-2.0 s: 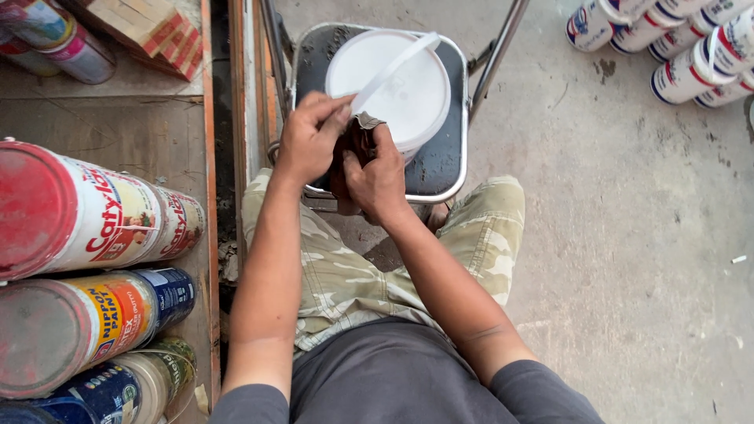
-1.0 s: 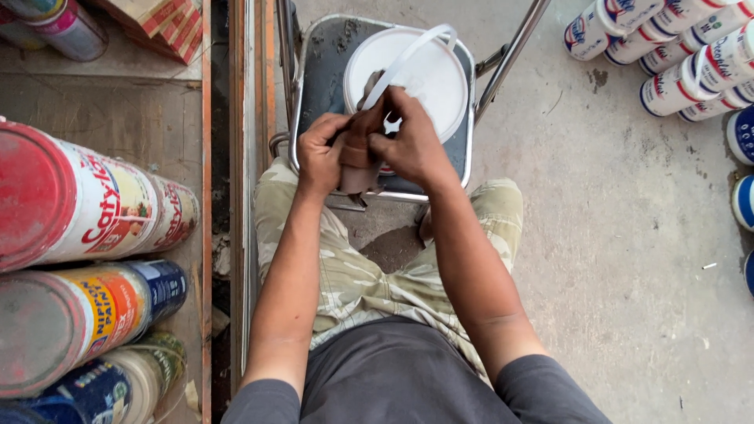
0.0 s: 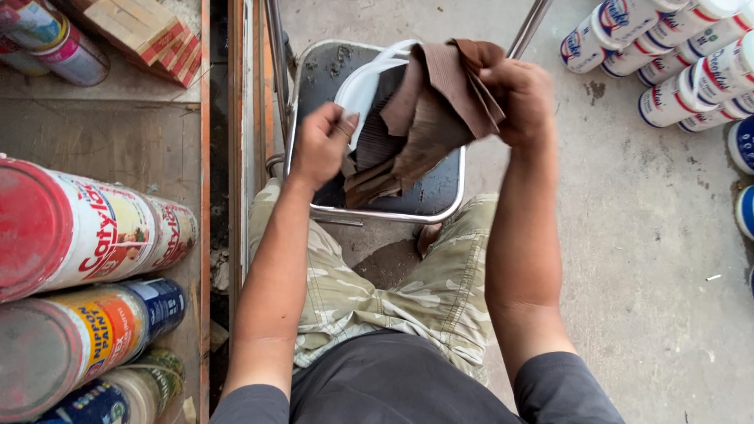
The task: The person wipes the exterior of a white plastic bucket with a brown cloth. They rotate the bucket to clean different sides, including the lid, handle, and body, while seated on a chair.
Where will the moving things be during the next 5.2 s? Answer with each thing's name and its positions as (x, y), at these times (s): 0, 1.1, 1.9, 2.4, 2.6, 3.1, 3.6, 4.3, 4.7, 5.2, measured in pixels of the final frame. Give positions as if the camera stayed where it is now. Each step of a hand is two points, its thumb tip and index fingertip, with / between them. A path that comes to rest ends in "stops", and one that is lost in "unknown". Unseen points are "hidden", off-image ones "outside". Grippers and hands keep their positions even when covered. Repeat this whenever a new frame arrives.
white plastic paint bucket: (368, 104) (371, 88) (382, 82) (375, 93) (383, 92) (394, 91) (387, 117) stops
brown cloth: (426, 115) (415, 120) (424, 102) (409, 109) (406, 117) (435, 142) (400, 133) (484, 177) (439, 180) (423, 159)
left hand: (356, 117)/(353, 129) (378, 113)/(369, 128) (367, 108)/(363, 124) (361, 117)/(362, 128) (364, 117)/(365, 127) (350, 102)/(350, 108) (353, 118)/(345, 116) (345, 129)/(339, 133) (346, 134)/(330, 122) (351, 138)/(336, 119)
right hand: (483, 79)/(495, 80) (402, 71)/(421, 83) (421, 43)/(428, 48) (424, 48)/(437, 58) (441, 47)/(450, 60) (504, 143)/(517, 125) (415, 131)/(426, 94) (504, 185)/(515, 163) (439, 159)/(458, 162) (415, 123)/(429, 119)

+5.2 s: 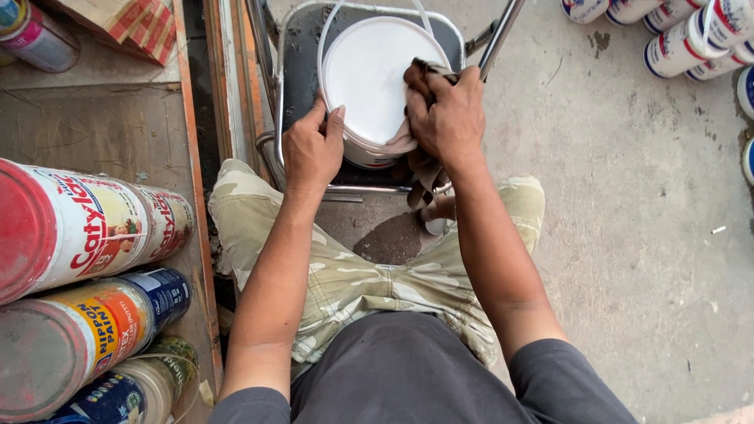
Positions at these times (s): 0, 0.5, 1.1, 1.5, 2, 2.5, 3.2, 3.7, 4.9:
white plastic paint bucket: (379, 88) (387, 87) (386, 96) (389, 98) (387, 100) (398, 58) (389, 18) (383, 22) (374, 14)
brown cloth: (421, 127) (383, 172) (368, 170) (369, 176) (393, 161) (393, 135) (399, 68) (360, 108) (387, 117)
left hand: (341, 110)/(323, 90) (348, 108)/(318, 80) (345, 115)/(328, 91) (348, 113)/(340, 100) (333, 79)/(333, 94) (372, 63)/(355, 60) (353, 3)/(341, 21) outside/(320, 21) outside/(341, 19)
right hand: (410, 88)/(424, 83) (382, 181)/(377, 178) (362, 171)/(358, 170) (365, 174)/(363, 174) (377, 165)/(416, 152) (410, 113)/(436, 96) (386, 60)/(427, 38) (358, 90)/(362, 77) (425, 56)/(440, 56)

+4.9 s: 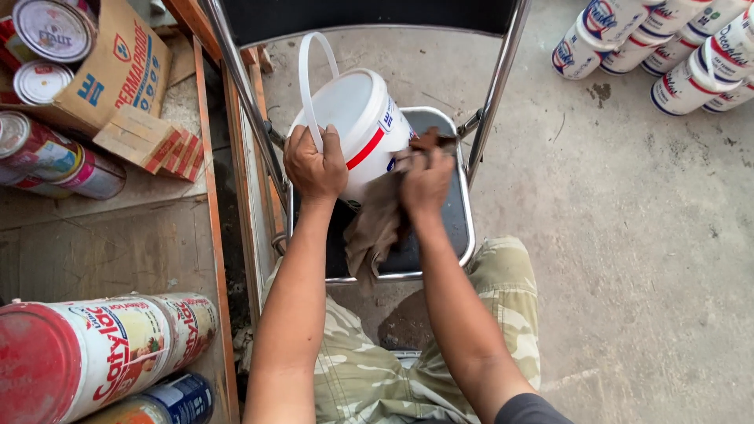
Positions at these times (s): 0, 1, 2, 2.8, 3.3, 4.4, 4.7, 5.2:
white plastic paint bucket: (356, 135) (355, 126) (330, 138) (355, 154) (379, 146) (382, 185) (396, 176) (418, 176)
brown cloth: (386, 210) (377, 201) (364, 197) (386, 204) (409, 204) (424, 202) (421, 225) (415, 202)
left hand: (329, 125)/(327, 144) (326, 137)/(320, 154) (288, 87)/(289, 113) (347, 123)/(331, 126) (404, 102)/(376, 103) (355, 130)/(339, 148) (375, 130)/(363, 144) (404, 124)/(392, 139)
right hand: (415, 153)/(430, 149) (397, 161)/(398, 145) (371, 161)/(379, 130) (396, 161)/(400, 135) (432, 156)/(432, 150) (425, 179)/(435, 159) (456, 181)/(460, 167) (413, 214)/(413, 211)

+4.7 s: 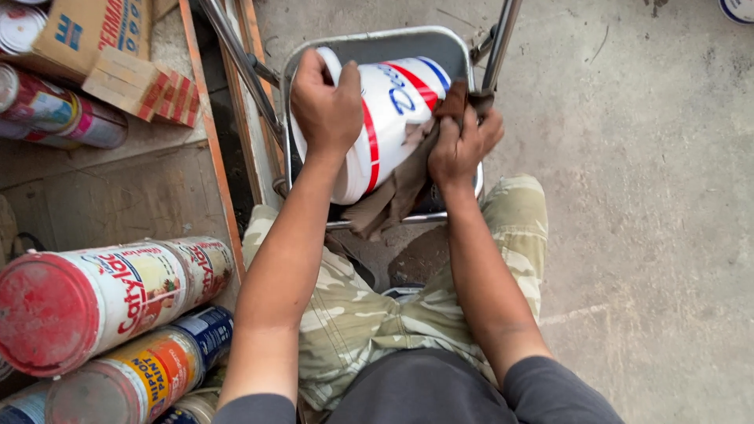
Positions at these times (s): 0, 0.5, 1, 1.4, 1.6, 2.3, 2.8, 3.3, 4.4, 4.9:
white plastic paint bucket: (375, 120) (399, 119) (373, 130) (344, 142) (356, 134) (363, 136) (381, 129) (378, 137) (401, 144) (374, 146)
brown cloth: (412, 171) (400, 147) (411, 161) (396, 171) (343, 170) (415, 188) (429, 171) (414, 190) (421, 208) (429, 192)
left hand: (347, 66)/(334, 84) (380, 57)/(367, 76) (339, 85)/(323, 106) (304, 123)/(298, 134) (299, 126)/(294, 143) (372, 112)/(354, 133) (364, 82)/(360, 90) (406, 100)/(350, 61) (394, 76)/(384, 103) (363, 84)/(337, 114)
right hand: (450, 120)/(456, 104) (399, 161)/(399, 158) (436, 79)/(429, 79) (407, 110)/(416, 98) (341, 193)/(348, 190) (391, 114)/(373, 95) (449, 97)/(450, 91) (442, 149)/(454, 144) (442, 173)/(465, 159) (428, 153)/(423, 120)

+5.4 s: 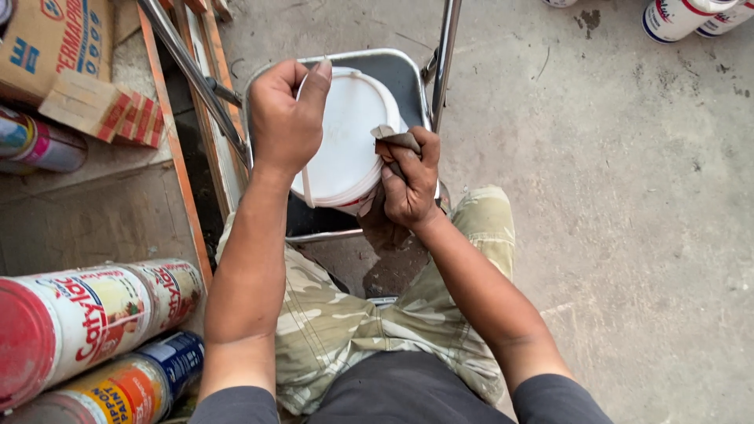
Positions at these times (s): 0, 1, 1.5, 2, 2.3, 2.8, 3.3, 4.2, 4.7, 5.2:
white plastic paint bucket: (344, 139) (338, 127) (342, 152) (335, 167) (325, 151) (309, 119) (312, 86) (295, 92) (303, 97) (303, 92)
brown cloth: (384, 194) (368, 201) (367, 206) (346, 217) (365, 201) (352, 172) (325, 171) (349, 142) (358, 152) (351, 148)
left hand: (325, 63)/(309, 103) (331, 164)/(315, 174) (312, 151)/(293, 151) (292, 159)/(286, 166) (284, 127)/(283, 137) (252, 82)/(258, 102) (254, 42)/(257, 69) (241, 52)/(241, 84) (251, 62)/(254, 92) (253, 55)/(254, 90)
right hand: (390, 167)/(380, 145) (376, 182)/(387, 154) (374, 186)/(380, 160) (358, 205)/(357, 184) (382, 166)/(380, 132) (382, 116)/(375, 76) (330, 136)/(329, 132) (365, 85)/(345, 53) (376, 111)/(361, 79) (365, 102)/(348, 64)

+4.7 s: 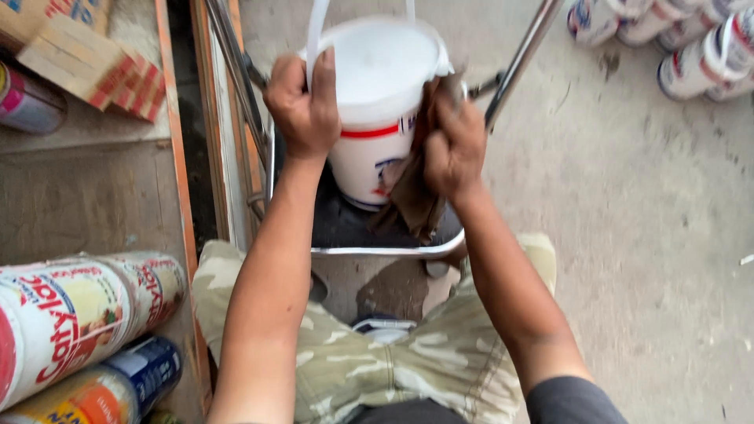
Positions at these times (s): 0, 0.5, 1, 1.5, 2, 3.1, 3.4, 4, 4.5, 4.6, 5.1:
white plastic paint bucket: (375, 108) (374, 101) (378, 104) (398, 100) (395, 104) (392, 99) (392, 109) (388, 100) (384, 70) (380, 72) (375, 64)
brown cloth: (415, 174) (408, 170) (412, 165) (384, 188) (401, 188) (410, 152) (425, 195) (419, 171) (406, 138) (409, 128) (398, 119)
left hand: (325, 59)/(315, 93) (327, 49)/(314, 89) (331, 49)/(317, 89) (342, 59)/(330, 100) (320, 35)/(311, 70) (345, 42)/(322, 83) (335, 40)/(327, 68) (316, 26)/(308, 58) (311, 21)/(306, 61) (307, 25)/(301, 66) (306, 21)/(303, 59)
right hand: (443, 132)/(434, 94) (432, 120)/(426, 76) (441, 116)/(438, 69) (401, 168)/(396, 133) (373, 176)/(377, 177) (365, 166)/(360, 135) (406, 219)/(410, 212) (438, 121)/(444, 95) (325, 173)/(340, 149) (326, 165)/(338, 133) (323, 150)/(336, 110)

